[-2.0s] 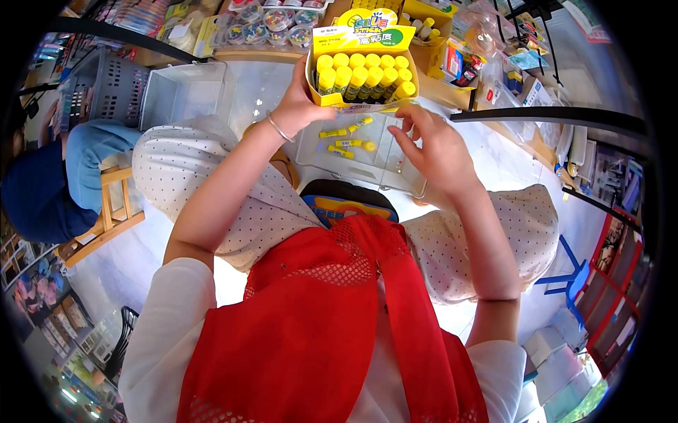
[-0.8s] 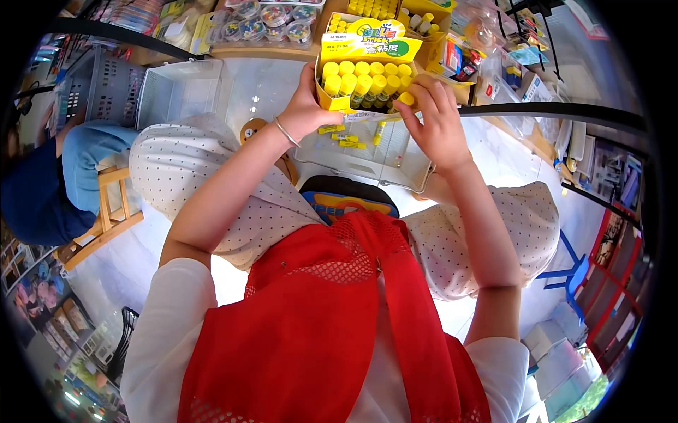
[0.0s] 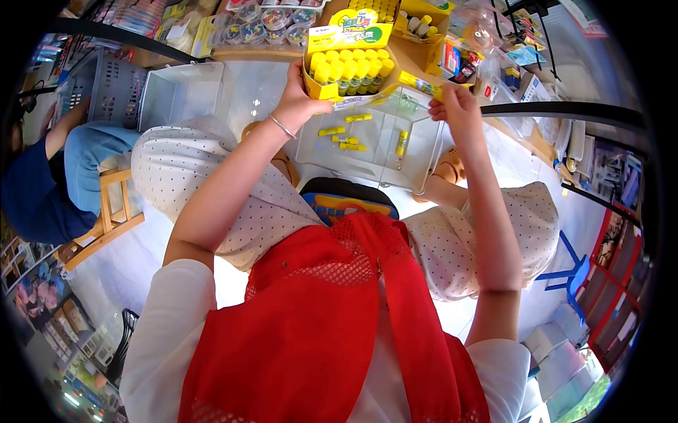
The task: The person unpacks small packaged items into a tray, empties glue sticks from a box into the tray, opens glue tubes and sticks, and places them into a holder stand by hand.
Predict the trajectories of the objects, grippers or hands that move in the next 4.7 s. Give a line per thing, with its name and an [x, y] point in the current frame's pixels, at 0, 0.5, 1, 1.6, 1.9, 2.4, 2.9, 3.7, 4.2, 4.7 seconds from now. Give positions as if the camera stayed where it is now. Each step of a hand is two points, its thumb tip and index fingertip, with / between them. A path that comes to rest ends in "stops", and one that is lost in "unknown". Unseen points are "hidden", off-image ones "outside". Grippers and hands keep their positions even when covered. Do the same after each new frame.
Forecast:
yellow glue stick display box: [350, 63] [348, 55] [376, 87] [357, 62] [359, 60] [375, 87] [376, 87] [372, 74] [382, 95] [378, 89]
yellow glue stick: [421, 85] [387, 128] hidden hidden hidden hidden hidden hidden hidden hidden
yellow glue stick: hidden [385, 63] [405, 100] [428, 88] [373, 137] hidden hidden hidden hidden hidden
yellow glue stick: hidden hidden hidden [392, 74] [392, 74] [407, 105] [399, 97] [394, 120] hidden hidden
yellow glue stick: hidden hidden hidden hidden hidden hidden hidden [369, 89] [379, 111] [382, 103]
left hand: [332, 105]/[315, 59] [334, 103]/[315, 58] [350, 127]/[339, 70] [338, 106]/[320, 57] [339, 107]/[323, 53] [350, 131]/[340, 71] [351, 129]/[341, 73] [344, 117]/[331, 59] [351, 136]/[348, 76] [351, 131]/[343, 72]
right hand: [442, 85]/[435, 91] [428, 97]/[431, 96] [402, 110]/[405, 93] [449, 82]/[446, 76] [419, 92]/[428, 79] [390, 107]/[401, 89] [412, 93]/[421, 80] [403, 107]/[400, 86] [392, 117]/[388, 97] [406, 102]/[403, 90]

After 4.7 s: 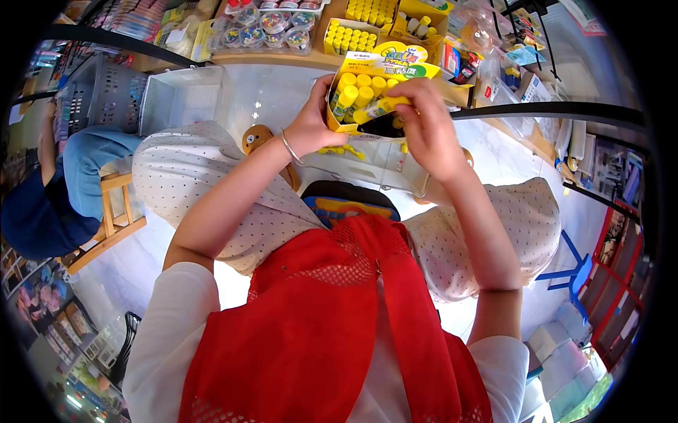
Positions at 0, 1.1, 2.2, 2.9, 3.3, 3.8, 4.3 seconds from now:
yellow glue stick display box: [377, 93] [383, 103] [380, 108] [383, 111] [384, 115] [379, 111] [363, 78]
left hand: [350, 135]/[342, 76] [356, 140]/[349, 81] [358, 145]/[350, 88] [358, 139]/[348, 85] [364, 147]/[354, 91] [362, 146]/[351, 90] [344, 119]/[327, 69]
right hand: [405, 106]/[401, 94] [394, 109]/[406, 94] [390, 109]/[397, 93] [371, 132]/[375, 99] [370, 134]/[370, 102] [382, 120]/[373, 100] [398, 113]/[402, 95]

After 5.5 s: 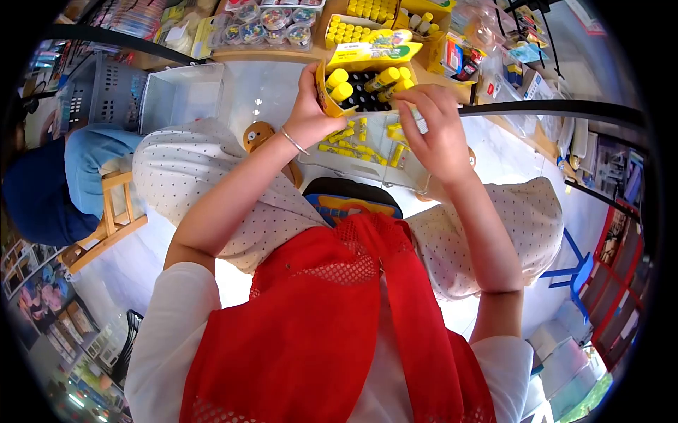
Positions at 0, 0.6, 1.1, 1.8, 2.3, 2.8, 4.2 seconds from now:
yellow glue stick display box: [368, 77] [404, 129] [381, 98] [398, 125] [364, 69] [384, 98] [384, 98]
yellow glue stick: [336, 79] [387, 106] [430, 134] hidden hidden hidden hidden
yellow glue stick: [340, 93] [340, 93] [340, 93] [368, 137] hidden hidden hidden
yellow glue stick: hidden hidden hidden hidden [378, 68] [400, 97] hidden
yellow glue stick: hidden hidden hidden hidden [393, 66] hidden [406, 102]
left hand: [348, 118]/[332, 67] [364, 161]/[374, 104] [355, 129]/[343, 75] [373, 150]/[361, 93] [346, 115]/[320, 61] [356, 130]/[344, 73] [357, 131]/[344, 81]
right hand: [406, 110]/[404, 94] [388, 148]/[375, 132] [412, 126]/[418, 121] [374, 145]/[371, 125] [404, 121]/[414, 113] [409, 105]/[414, 86] [413, 107]/[418, 97]

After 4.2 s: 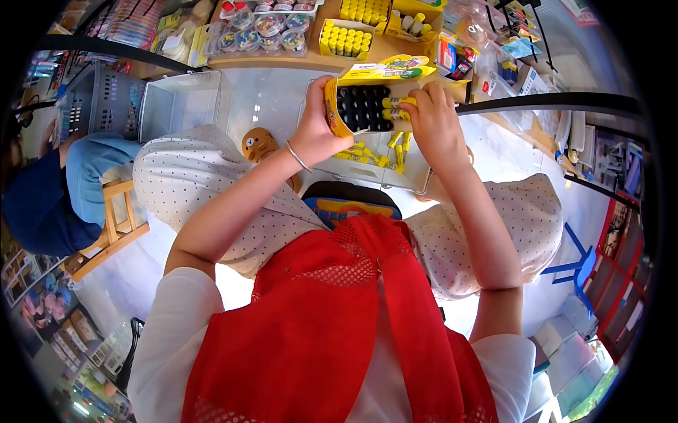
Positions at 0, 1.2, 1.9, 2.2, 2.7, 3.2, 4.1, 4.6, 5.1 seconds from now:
yellow glue stick display box: [377, 99] [363, 93] [347, 96] [324, 66] [354, 76] [412, 66] [398, 53] stops
yellow glue stick: [396, 114] [394, 105] [400, 99] [415, 101] hidden hidden hidden hidden hidden
left hand: [352, 134]/[337, 84] [350, 125]/[325, 74] [334, 117]/[319, 72] [327, 102]/[295, 67] [340, 124]/[327, 69] [361, 145]/[361, 107] [370, 169]/[378, 154] unknown
right hand: [406, 107]/[411, 96] [392, 112]/[405, 97] [409, 99]/[412, 90] [419, 92]/[418, 86] [413, 91]/[390, 98] [429, 85]/[428, 84] [418, 33]/[423, 24] [419, 32]/[418, 20] [432, 26]/[431, 17]

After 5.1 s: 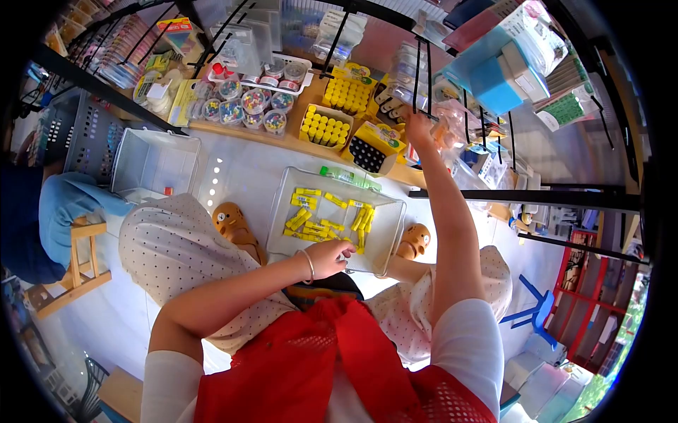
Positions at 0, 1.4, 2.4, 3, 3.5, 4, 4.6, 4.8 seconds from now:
translucent white glue stick: hidden [371, 192] [357, 240] [352, 255] [366, 269] [344, 265] stops
translucent glue stick cap: hidden [392, 190] [366, 213] [378, 245] [390, 259] [404, 274] [393, 297] [393, 295]
large yellow glue stick: hidden [367, 206] [378, 244] hidden hidden hidden hidden hidden
left hand: [345, 264]/[351, 251] [343, 183]/[354, 178] [352, 258]/[360, 235] [352, 269]/[358, 238] [356, 280]/[362, 261] [342, 282]/[355, 257] [344, 283]/[357, 254] [341, 279]/[359, 252]
right hand: [407, 118]/[408, 108] [391, 194]/[387, 181] [387, 217]/[367, 212] [359, 238]/[367, 234] [433, 217]/[440, 226] [383, 267]/[385, 248] [377, 283]/[366, 265] [374, 282]/[364, 263]

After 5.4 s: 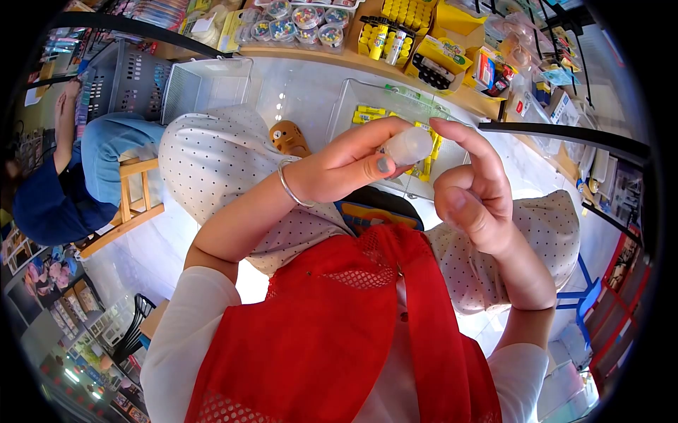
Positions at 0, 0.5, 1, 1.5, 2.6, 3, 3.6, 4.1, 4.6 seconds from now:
translucent white glue stick: [406, 148] [404, 151] [400, 149] [399, 149] [392, 161] [396, 174] [394, 174] [393, 142] [391, 126]
translucent glue stick cap: [472, 205] [481, 214] [468, 227] [450, 205] hidden hidden hidden hidden [489, 194]
left hand: [391, 166]/[415, 152] [392, 172]/[415, 158] [385, 168]/[408, 157] [384, 168]/[413, 145] [384, 186]/[412, 153] [383, 200]/[412, 164] [381, 198]/[407, 163] [378, 160]/[406, 145] [377, 134]/[404, 141]
right hand: [447, 195]/[436, 123] [472, 187]/[422, 127] [456, 198]/[422, 127] [431, 191]/[419, 134] [431, 188]/[410, 155] [438, 197]/[410, 173] [436, 199]/[411, 176] [450, 208]/[422, 131] [482, 164]/[423, 112]

